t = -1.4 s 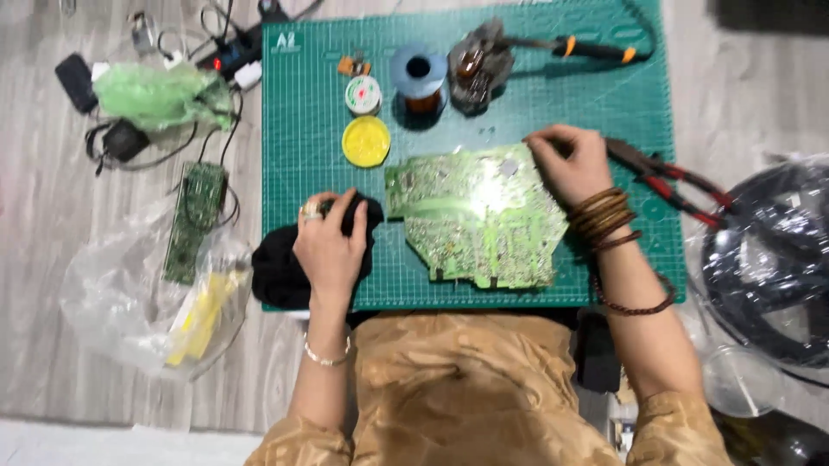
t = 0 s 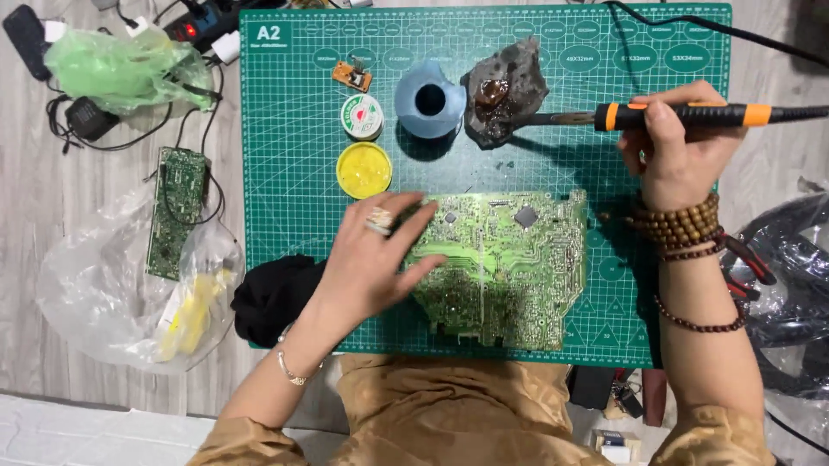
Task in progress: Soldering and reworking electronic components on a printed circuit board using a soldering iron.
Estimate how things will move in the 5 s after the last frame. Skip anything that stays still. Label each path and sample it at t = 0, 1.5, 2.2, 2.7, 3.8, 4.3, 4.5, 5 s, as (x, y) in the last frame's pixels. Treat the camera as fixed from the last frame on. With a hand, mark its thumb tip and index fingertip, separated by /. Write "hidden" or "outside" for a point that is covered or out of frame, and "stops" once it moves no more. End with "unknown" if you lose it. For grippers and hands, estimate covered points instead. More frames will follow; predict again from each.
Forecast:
black and orange soldering iron: (654, 116) (622, 215) (613, 219) stops
large green circuit board: (495, 268) (483, 291) (483, 295) stops
left hand: (443, 257)/(433, 203) (460, 249)/(470, 231) stops
right hand: (656, 100)/(651, 108) (662, 180)/(641, 196) (652, 181)/(633, 199) (643, 180)/(627, 198) (635, 188)/(622, 198) (635, 187)/(623, 196) (636, 187)/(627, 196) (633, 186)/(618, 199)

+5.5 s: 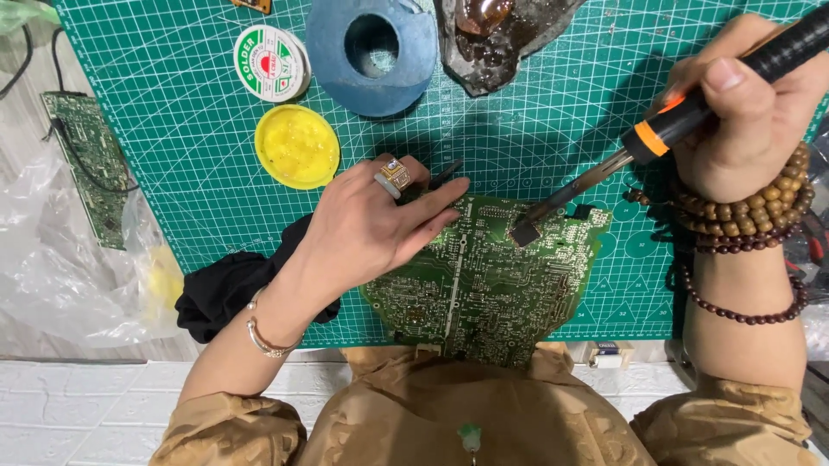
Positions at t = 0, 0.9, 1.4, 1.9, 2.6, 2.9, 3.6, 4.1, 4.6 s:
black and orange soldering iron: (674, 124) (692, 98) (664, 58) outside (701, 22) (691, 43) (695, 46) stops
large green circuit board: (482, 277) (480, 274) (475, 263) (492, 221) (478, 249) (479, 257) stops
dark metal tweezers: (439, 176) (439, 170) (424, 159) (441, 114) hidden hidden (443, 147) stops
left hand: (448, 210)/(457, 178) (445, 206)/(460, 176) (440, 191)/(455, 164) (447, 153)/(464, 128) (443, 168)/(461, 144) (449, 179)/(463, 154) stops
right hand: (716, 61)/(692, 76) (707, 52)/(684, 82) (665, 7)/(660, 40) outside outside/(690, 16) outside/(688, 33) (708, 4)/(686, 40) (715, 0)/(691, 34) (714, 3)/(691, 32)

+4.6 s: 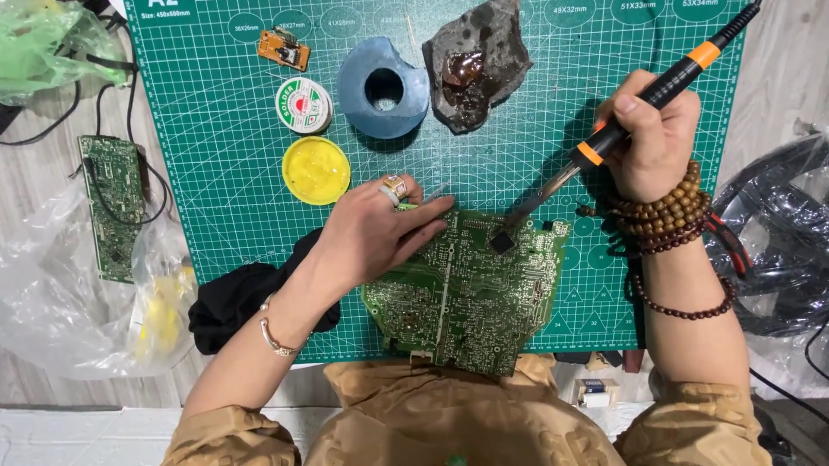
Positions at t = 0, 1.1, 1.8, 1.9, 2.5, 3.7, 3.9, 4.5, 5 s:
black and orange soldering iron: (615, 131) (620, 121) (635, 113) (632, 114) (639, 111) (645, 95) stops
large green circuit board: (464, 287) (462, 290) (464, 287) (464, 286) (464, 282) (473, 268) stops
left hand: (438, 222)/(449, 202) (437, 225)/(444, 205) (436, 216)/(451, 198) (436, 215)/(451, 198) (437, 213)/(452, 195) (447, 198)/(458, 177) (448, 200)/(457, 179) (452, 197)/(461, 178) (455, 198)/(462, 176)
right hand: (624, 100)/(612, 119) (623, 85)/(611, 119) (643, 86)/(633, 108) (640, 84)/(630, 104) (645, 83)/(637, 101) (652, 59)/(644, 87) (652, 56)/(646, 84) stops

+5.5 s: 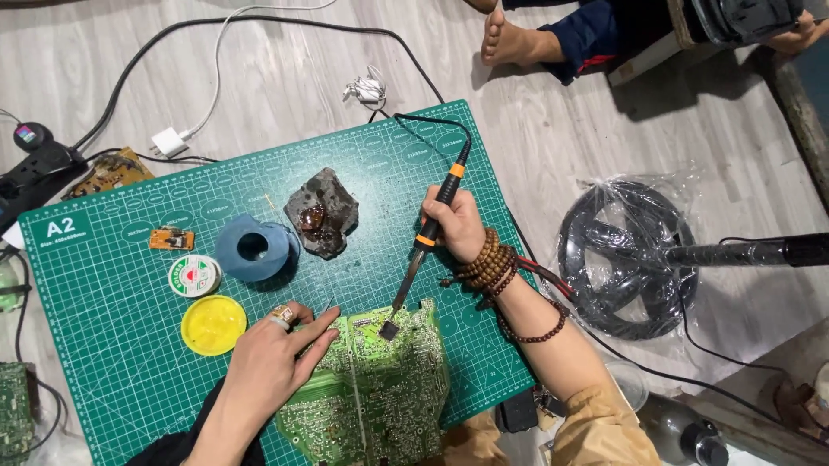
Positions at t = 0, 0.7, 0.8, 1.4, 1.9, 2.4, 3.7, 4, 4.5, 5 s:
right hand: (425, 206)/(428, 219) (426, 203)/(430, 218) (426, 204)/(432, 218) (425, 204)/(431, 216) (425, 205)/(429, 218) (426, 204)/(430, 218) (422, 196)/(427, 212) (427, 195)/(433, 213) (428, 191)/(432, 213) (427, 188)/(425, 202)

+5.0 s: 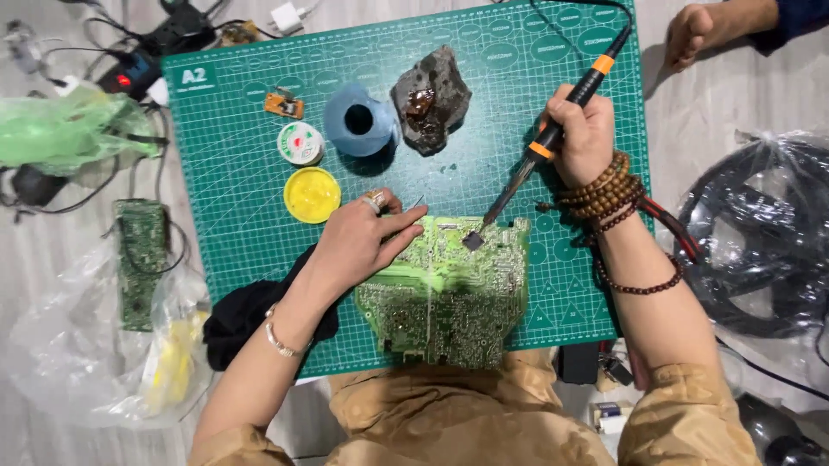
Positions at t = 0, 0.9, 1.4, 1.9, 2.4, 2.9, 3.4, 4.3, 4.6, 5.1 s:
black and orange soldering iron: (556, 129) (553, 115) stops
right hand: (556, 105)/(549, 121) (557, 85)/(556, 99) (559, 75)/(562, 103) (563, 84)/(557, 98) (565, 78)/(562, 91) (568, 76)/(558, 84) stops

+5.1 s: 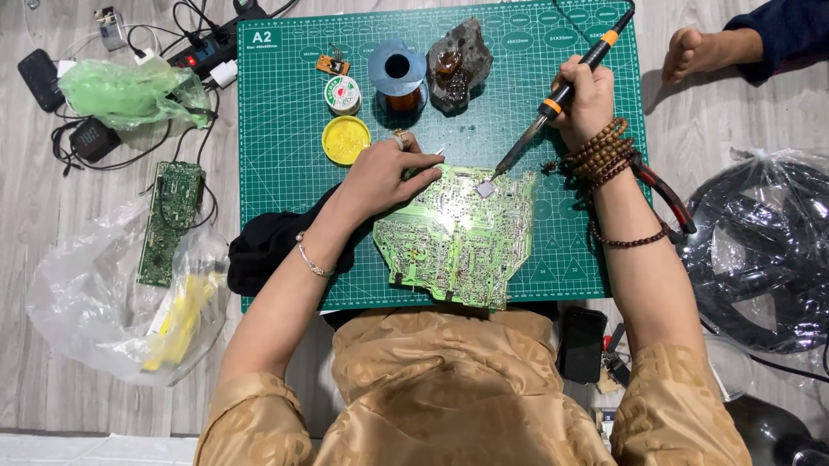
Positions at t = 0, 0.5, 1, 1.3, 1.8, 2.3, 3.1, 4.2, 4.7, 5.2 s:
black and orange soldering iron: (562, 95) (562, 94) (563, 93) (561, 94) (580, 85) (607, 125) (595, 123) (573, 116) (575, 112) (589, 109)
large green circuit board: (455, 234) (454, 233) (455, 233) (451, 235) (451, 228) (453, 222) stops
left hand: (438, 173)/(440, 161) (436, 172)/(440, 160) (436, 172)/(440, 160) (433, 171)/(436, 160) (434, 168)/(429, 157) (425, 167)/(424, 157) (431, 166)/(433, 151) (426, 163)/(428, 151) (427, 160)/(431, 145) (427, 152)/(431, 135)
right hand: (568, 67)/(564, 72) (568, 70)/(563, 75) (568, 68)/(564, 71) (566, 69)/(563, 81) (595, 47)/(584, 77) (627, 91)/(626, 109) (612, 86)/(610, 113) (583, 83)/(585, 110) (587, 81)/(583, 106) (606, 72)/(600, 103)

